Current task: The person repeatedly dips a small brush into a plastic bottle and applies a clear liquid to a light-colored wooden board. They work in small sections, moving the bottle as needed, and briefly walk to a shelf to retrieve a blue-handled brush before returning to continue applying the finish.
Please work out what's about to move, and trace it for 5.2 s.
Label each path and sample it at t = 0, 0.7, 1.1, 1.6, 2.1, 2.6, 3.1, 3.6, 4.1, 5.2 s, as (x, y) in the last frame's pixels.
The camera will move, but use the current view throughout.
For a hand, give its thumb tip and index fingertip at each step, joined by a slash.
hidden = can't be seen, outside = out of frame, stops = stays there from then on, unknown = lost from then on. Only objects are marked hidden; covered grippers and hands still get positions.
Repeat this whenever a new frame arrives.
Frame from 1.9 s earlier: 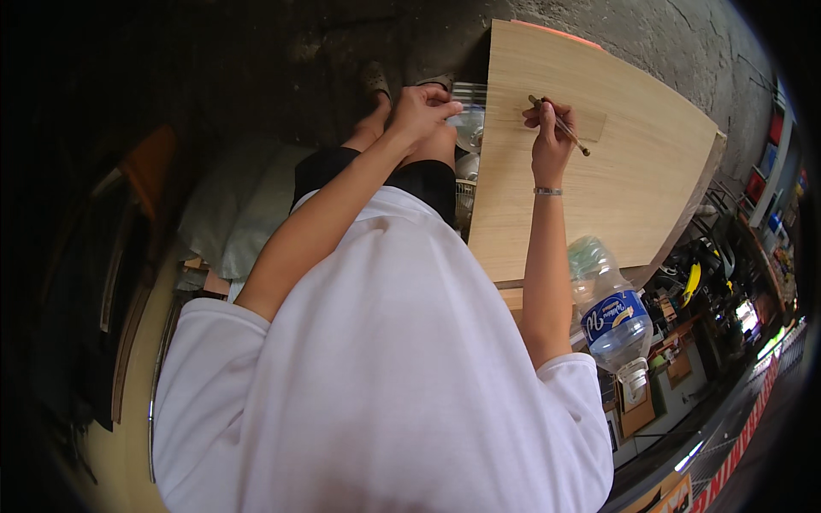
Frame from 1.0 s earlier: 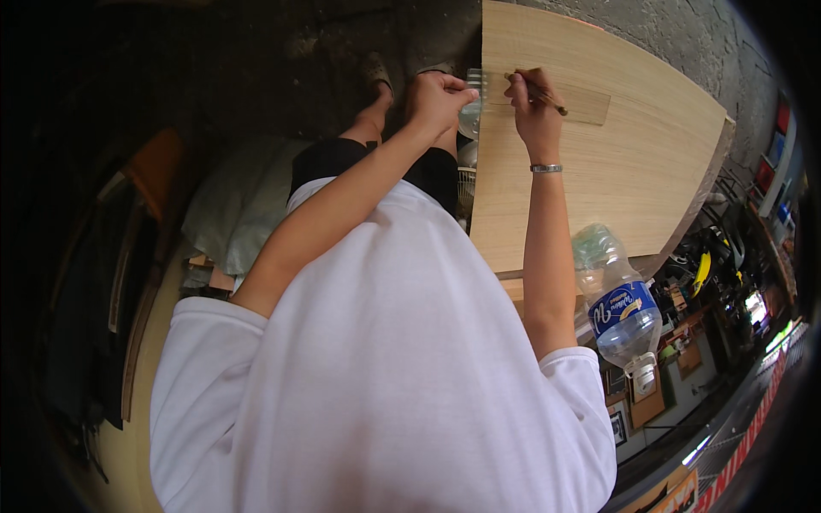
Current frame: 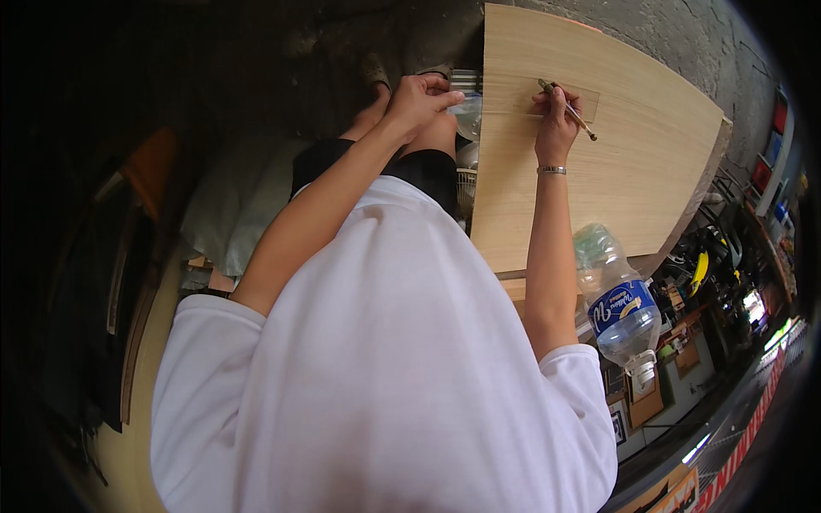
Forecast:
metal glass cutter: (568, 110) (564, 106) (563, 112) (550, 154) (580, 337) (590, 342) (592, 339) (571, 265) (606, 221) outside
long clear glass strip: (539, 97) (539, 99) (539, 97) (539, 97) (539, 97) (539, 97) (539, 97) (541, 99) outside (98, 169)
small clear glass offcut: (464, 87) (459, 91) (421, 84) (518, 99) (612, 320) (610, 336) hidden hidden hidden hidden
left hand: (464, 97)/(459, 92) (458, 97)/(454, 87) (426, 88)/(426, 84) (518, 111)/(520, 106) (489, 37)/(486, 45) (427, 22)/(425, 30) (461, 80)/(452, 77) (463, 87)/(457, 84) (324, 7)/(320, 4) (124, 178)/(124, 179)
right hand: (559, 88)/(554, 89) (554, 84)/(549, 84) (563, 89)/(551, 84) (515, 129)/(518, 129) (602, 323)/(595, 323) (615, 350)/(607, 347) (612, 351)/(613, 339) (597, 291)/(586, 246) (619, 210)/(608, 196) outside

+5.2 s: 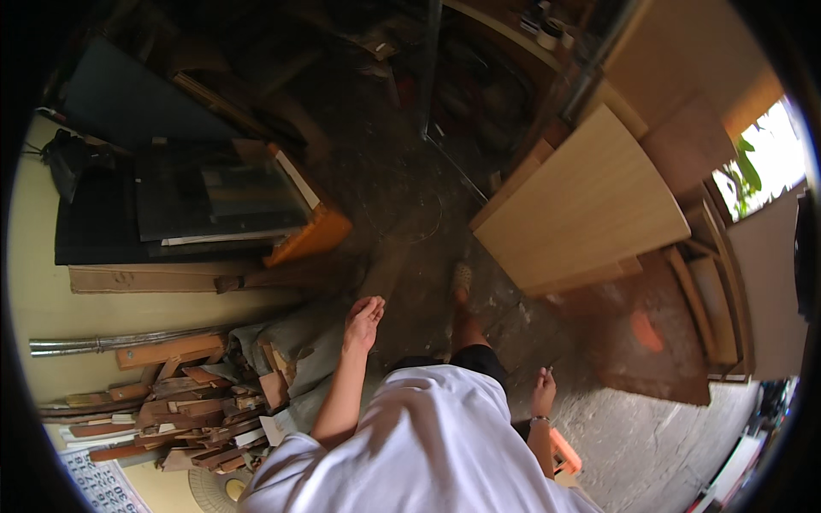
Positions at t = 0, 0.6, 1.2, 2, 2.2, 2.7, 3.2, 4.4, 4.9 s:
metal glass cutter: (548, 374) (470, 129) (371, 77) outside outside outside hidden outside outside
long clear glass strip: (384, 269) (319, 142) (265, 56) (254, 11) (260, 4) outside outside outside outside
left hand: (373, 301)/(371, 300) (328, 194)/(326, 195) (269, 90)/(268, 90) (254, 29)/(254, 32) (261, 20)/(261, 21) (270, 8)/(272, 8) (266, 1)/(266, 1) outside outside
right hand: (541, 369)/(535, 379) (461, 128)/(466, 136) (363, 76)/(371, 82) outside outside outside outside outside outside

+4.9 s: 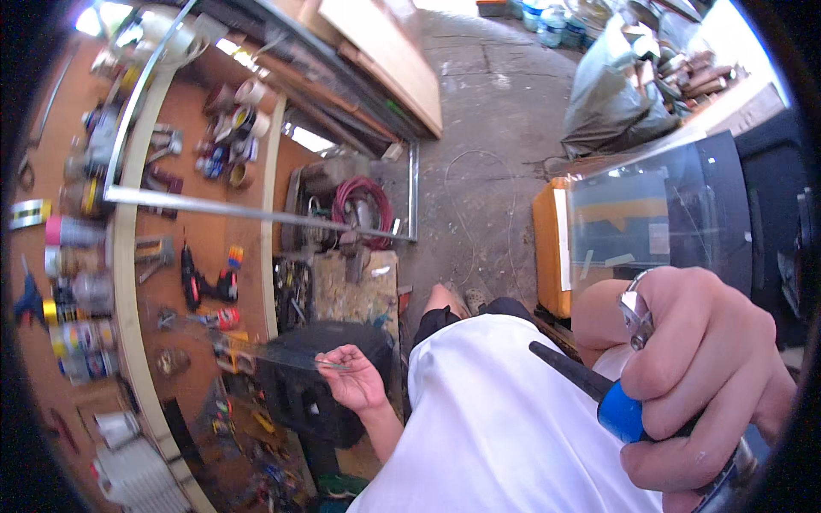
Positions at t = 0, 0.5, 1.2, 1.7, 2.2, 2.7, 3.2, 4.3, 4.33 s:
metal glass cutter: (638, 321) (602, 17) (547, 10) hidden hidden hidden hidden hidden hidden
long clear glass strip: (246, 345) (334, 121) outside outside outside outside outside outside outside
blue and black brush: (616, 408) (604, 63) (532, 7) outside outside outside outside outside outside
left hand: (318, 374)/(318, 361) (362, 166)/(367, 162) outside outside outside outside outside stops
right hand: (653, 512)/(697, 481) (654, 15)/outside (534, 6)/(535, 7) outside outside outside outside outside outside

